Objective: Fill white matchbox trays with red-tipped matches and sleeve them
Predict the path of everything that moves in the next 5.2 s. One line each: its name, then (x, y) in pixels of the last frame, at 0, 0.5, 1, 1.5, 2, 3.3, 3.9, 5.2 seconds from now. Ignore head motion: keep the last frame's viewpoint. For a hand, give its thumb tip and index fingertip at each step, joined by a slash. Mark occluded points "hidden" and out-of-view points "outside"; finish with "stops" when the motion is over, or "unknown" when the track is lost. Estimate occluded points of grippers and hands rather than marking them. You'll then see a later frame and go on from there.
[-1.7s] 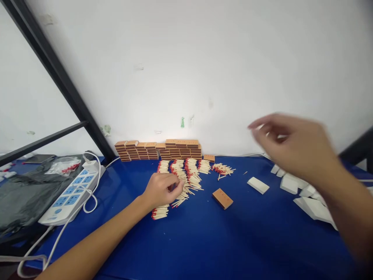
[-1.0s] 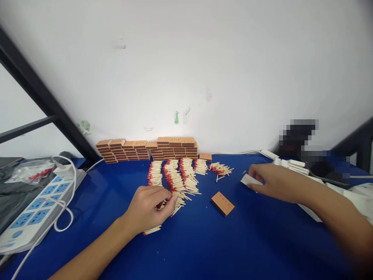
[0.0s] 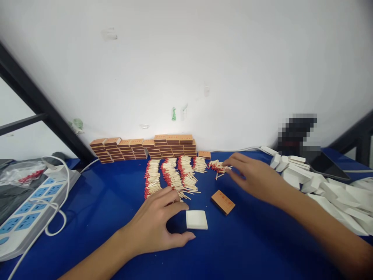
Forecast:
white matchbox tray: (197, 219) (197, 219) (197, 219) (197, 220) (197, 219) (193, 202) (192, 204) (189, 198)
red-tipped match: hidden hidden hidden (221, 180) (221, 183) (195, 208) hidden hidden
red-tipped match: hidden hidden hidden hidden hidden (224, 176) (223, 176) (221, 183)
left hand: (191, 233)/(190, 211) (191, 230)/(190, 211) (191, 231)/(191, 210) (191, 230)/(192, 207) (192, 231)/(190, 213) (191, 211)/(191, 196) (189, 213)/(188, 195) (182, 210)/(184, 193)
right hand: (228, 171)/(221, 170) (237, 171)/(233, 171) (230, 172)/(234, 177) (225, 178)/(228, 182) (225, 179)/(230, 185) (203, 201)/(202, 206) (228, 175)/(233, 177) (221, 183)/(227, 188)

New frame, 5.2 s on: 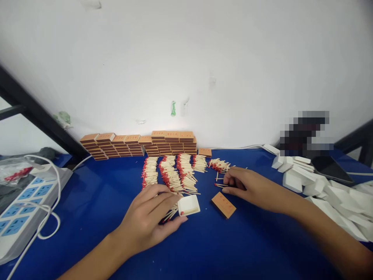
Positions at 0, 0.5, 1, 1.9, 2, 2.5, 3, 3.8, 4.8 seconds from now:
red-tipped match: (222, 186) (212, 185) hidden hidden hidden hidden hidden hidden hidden
red-tipped match: hidden hidden hidden (227, 180) (228, 180) (220, 176) (227, 180) (201, 196) hidden
left hand: (182, 217)/(185, 200) (186, 214)/(184, 198) (188, 219)/(184, 201) stops
right hand: (222, 185)/(228, 190) (218, 183)/(220, 186) (198, 197)/(200, 199) (230, 179)/(234, 183) (230, 180)/(234, 184) (222, 177)/(227, 181) (229, 180)/(234, 182) (204, 197)/(209, 199) (231, 173)/(230, 173)

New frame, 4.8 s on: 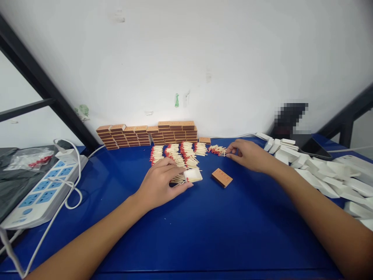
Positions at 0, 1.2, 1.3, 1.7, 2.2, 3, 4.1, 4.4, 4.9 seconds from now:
red-tipped match: (225, 155) (203, 165) (200, 169) (195, 178) hidden hidden hidden hidden hidden
red-tipped match: hidden hidden hidden hidden (224, 153) (228, 155) (223, 156) (196, 177) hidden
right hand: (228, 155)/(227, 156) (213, 162)/(215, 166) (206, 168)/(208, 171) (201, 176)/(200, 179) (227, 150)/(232, 153) (234, 153)/(233, 152) (224, 155)/(228, 159) (202, 174)/(202, 176) (224, 150)/(224, 152)

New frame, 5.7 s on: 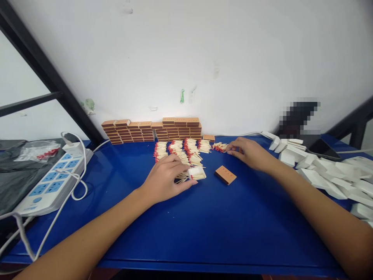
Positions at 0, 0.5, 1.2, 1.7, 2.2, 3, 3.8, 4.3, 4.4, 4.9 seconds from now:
white matchbox tray: (197, 173) (197, 172) (195, 171) (195, 172) (197, 170) (198, 171) (197, 173) (195, 169) (193, 168) (188, 163)
red-tipped match: hidden (226, 151) (226, 154) (197, 172) hidden hidden hidden hidden hidden hidden
red-tipped match: hidden hidden hidden hidden hidden (228, 151) (198, 175) hidden hidden hidden
left hand: (197, 182)/(192, 169) (197, 182)/(192, 169) (195, 180)/(190, 168) (196, 181)/(192, 166) (196, 179)/(191, 166) (196, 180)/(192, 167) (199, 182)/(194, 167) (194, 178)/(189, 165) (193, 177)/(188, 164) (189, 171)/(184, 161)
right hand: (228, 150)/(226, 152) (227, 150)/(223, 150) (227, 151)/(229, 154) (201, 172)/(199, 173) (231, 150)/(226, 149) (231, 150)/(231, 152) (202, 171)/(200, 175) (230, 150)/(228, 149) (232, 151)/(230, 151) (230, 151)/(229, 152)

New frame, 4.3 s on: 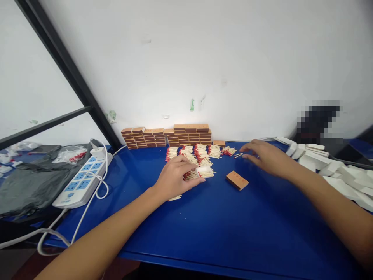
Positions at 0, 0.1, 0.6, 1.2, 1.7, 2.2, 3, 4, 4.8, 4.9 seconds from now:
white matchbox tray: (205, 172) (203, 171) (199, 166) (199, 166) (204, 171) stops
red-tipped match: (238, 156) (238, 156) (236, 157) (237, 156) (213, 166) hidden hidden hidden hidden hidden
left hand: (204, 181)/(199, 168) (203, 180)/(198, 168) (199, 174)/(194, 164) (200, 175)/(194, 164) (204, 180)/(199, 166) stops
right hand: (241, 155)/(239, 154) (243, 155)/(241, 156) (240, 156)/(240, 157) (241, 154)/(241, 156) (219, 164)/(220, 168) (234, 153)/(230, 153) (237, 156)/(237, 158) (238, 158)/(244, 161) (236, 155)/(243, 159) (236, 155)/(243, 158)

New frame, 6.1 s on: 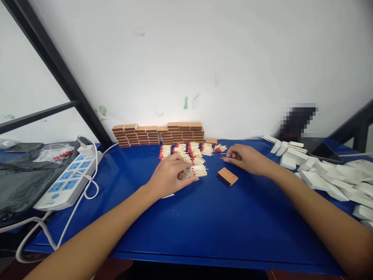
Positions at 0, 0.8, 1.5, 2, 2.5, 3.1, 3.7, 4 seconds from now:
red-tipped match: (224, 159) (215, 157) hidden hidden hidden hidden hidden hidden
right hand: (223, 158)/(229, 160) (218, 157)/(222, 160) (230, 151)/(229, 151) (227, 152)/(224, 152) (230, 152)/(228, 154) (231, 155)/(234, 159) (227, 157)/(230, 160) (227, 156)/(230, 160)

